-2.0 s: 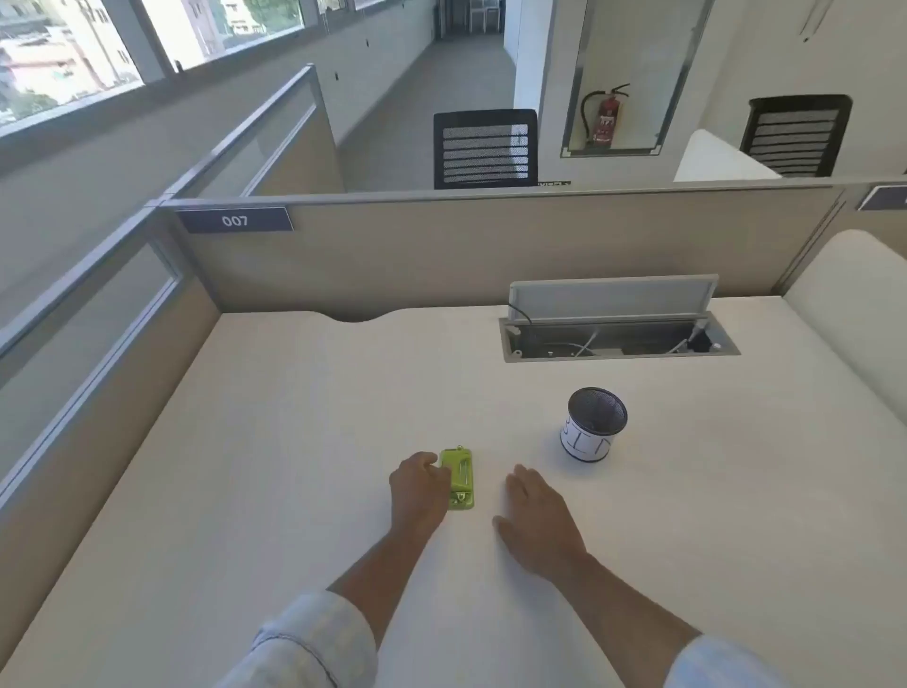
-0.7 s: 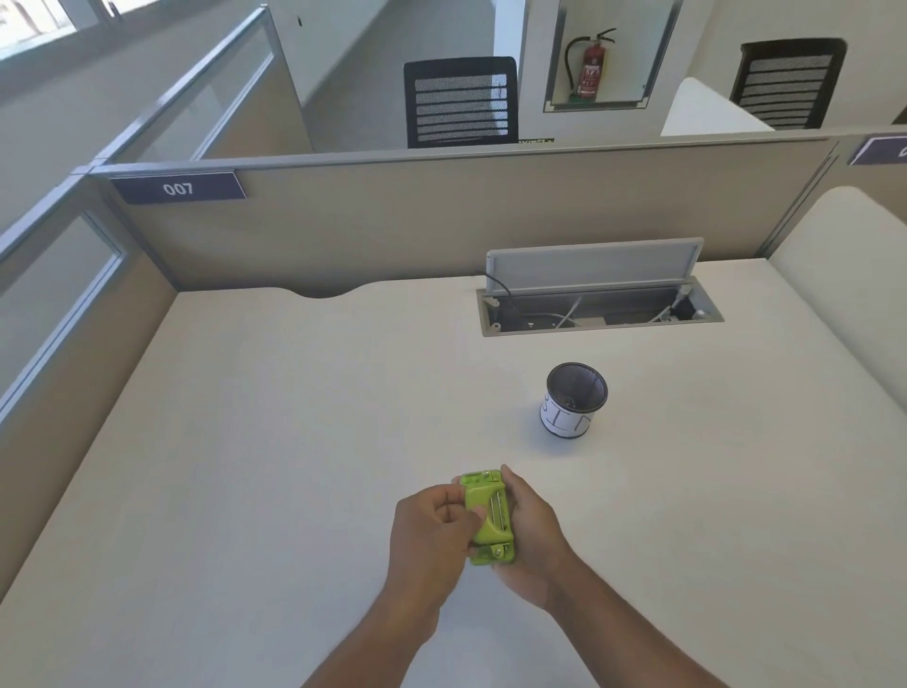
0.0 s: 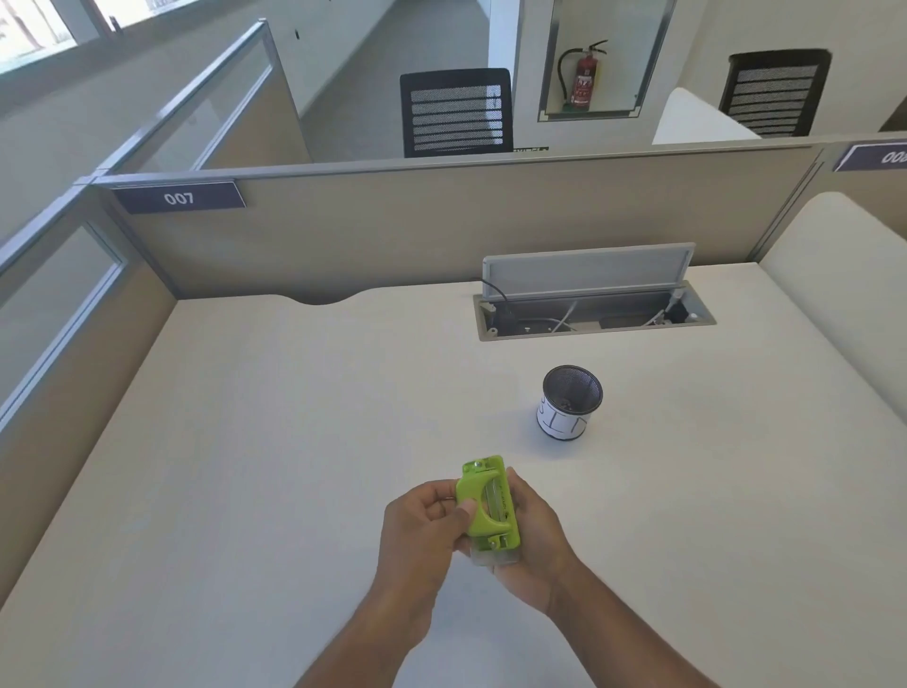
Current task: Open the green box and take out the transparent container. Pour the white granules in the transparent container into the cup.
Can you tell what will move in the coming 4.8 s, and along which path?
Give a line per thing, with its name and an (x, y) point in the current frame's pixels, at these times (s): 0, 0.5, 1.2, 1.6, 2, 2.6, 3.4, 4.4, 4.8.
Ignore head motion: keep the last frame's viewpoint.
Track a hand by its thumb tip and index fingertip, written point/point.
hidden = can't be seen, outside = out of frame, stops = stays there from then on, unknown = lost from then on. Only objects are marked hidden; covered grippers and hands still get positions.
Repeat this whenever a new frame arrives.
green plastic box: (489, 504) (432, 494) (406, 490) (408, 477) stops
transparent plastic container: (493, 550) (499, 516) (513, 512) (524, 513) (532, 511) (556, 485) (575, 356) (576, 368) (578, 373)
left hand: (465, 507)/(475, 498) (420, 495)/(448, 476) (415, 469)/(417, 476) (417, 458)/(406, 479) (414, 464)/(395, 477) (525, 453)/(536, 457) (552, 341)/(561, 352) (555, 354)/(557, 354) (554, 361)/(557, 361)
right hand: (502, 473)/(457, 485) (514, 467)/(466, 484) (524, 467)/(478, 482) (535, 467)/(487, 482) (545, 464)/(496, 478) (569, 442)/(540, 465) (620, 341)/(604, 349) (604, 387)/(591, 363) (601, 397)/(610, 357)

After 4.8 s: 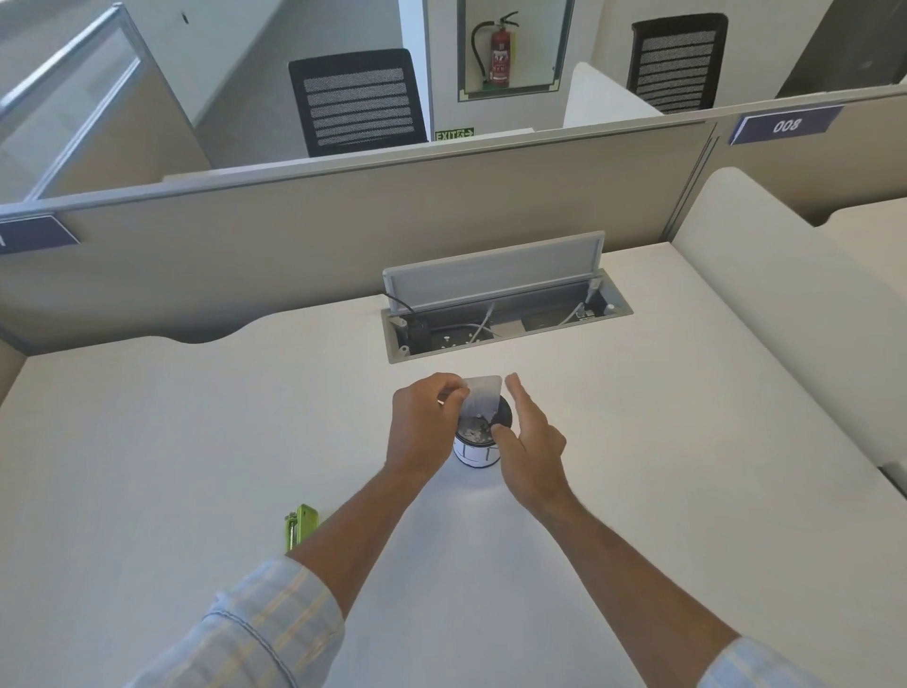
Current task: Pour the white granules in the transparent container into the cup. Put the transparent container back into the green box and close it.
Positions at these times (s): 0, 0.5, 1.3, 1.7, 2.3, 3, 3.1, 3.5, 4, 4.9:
green plastic box: (300, 531) (300, 531) (300, 531) (300, 531) (300, 531) (300, 531) (300, 531) (305, 547) (304, 547) (386, 550)
transparent plastic container: (480, 400) (482, 407) (480, 404) (457, 387) (419, 483) (381, 563) (387, 562) (387, 556) (391, 558) hidden
left hand: (455, 389)/(460, 387) (451, 402)/(458, 398) (449, 401)/(457, 395) (427, 392)/(429, 387) (385, 477)/(393, 475) (263, 528)/(267, 506) (265, 555)/(256, 504) (309, 607)/(291, 503) (314, 599)/(292, 511) (358, 614)/(360, 525)
right hand: (504, 428)/(512, 380) (502, 441)/(504, 388) (497, 442)/(497, 392) (502, 427)/(510, 374) (463, 451)/(413, 476) (390, 497)/(333, 544) (392, 498)/(338, 543) (393, 495)/(340, 535) (396, 499)/(344, 539) (389, 500)/(335, 521)

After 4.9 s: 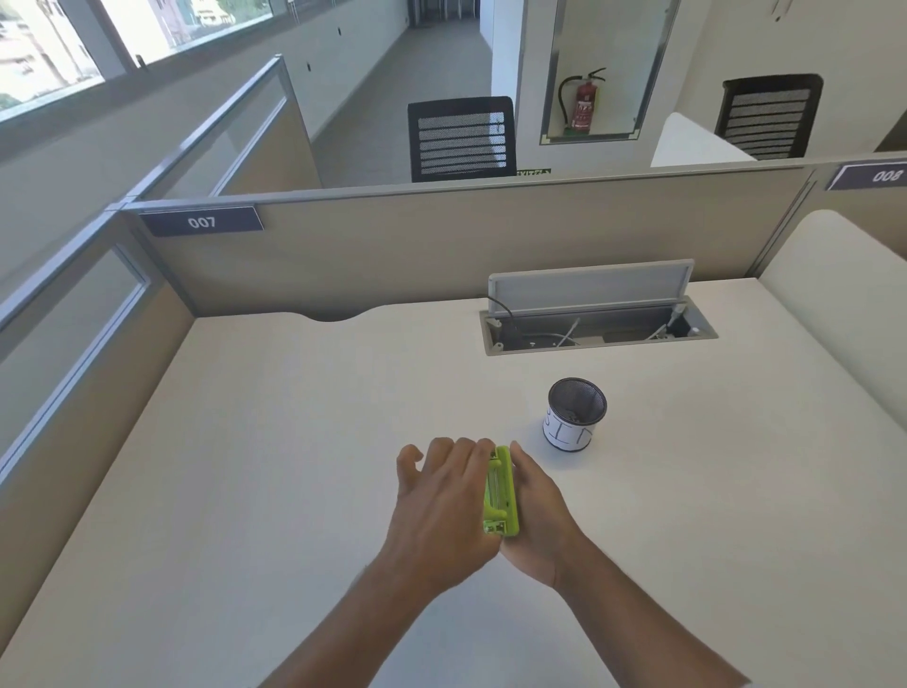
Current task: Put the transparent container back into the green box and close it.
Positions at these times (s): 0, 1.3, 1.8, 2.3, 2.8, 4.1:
green plastic box: (499, 491) (488, 494) (460, 487) (456, 484) (478, 506) (498, 479)
left hand: (488, 525)/(491, 457) (470, 502)/(486, 486) (446, 495)/(458, 487) (457, 497)/(452, 478) (471, 521)/(479, 498) (433, 508)/(412, 465)
right hand: (508, 448)/(464, 456) (495, 467)/(466, 472) (484, 480)/(463, 492) (483, 497)/(473, 502) (491, 488)/(479, 496) (487, 476)/(512, 481)

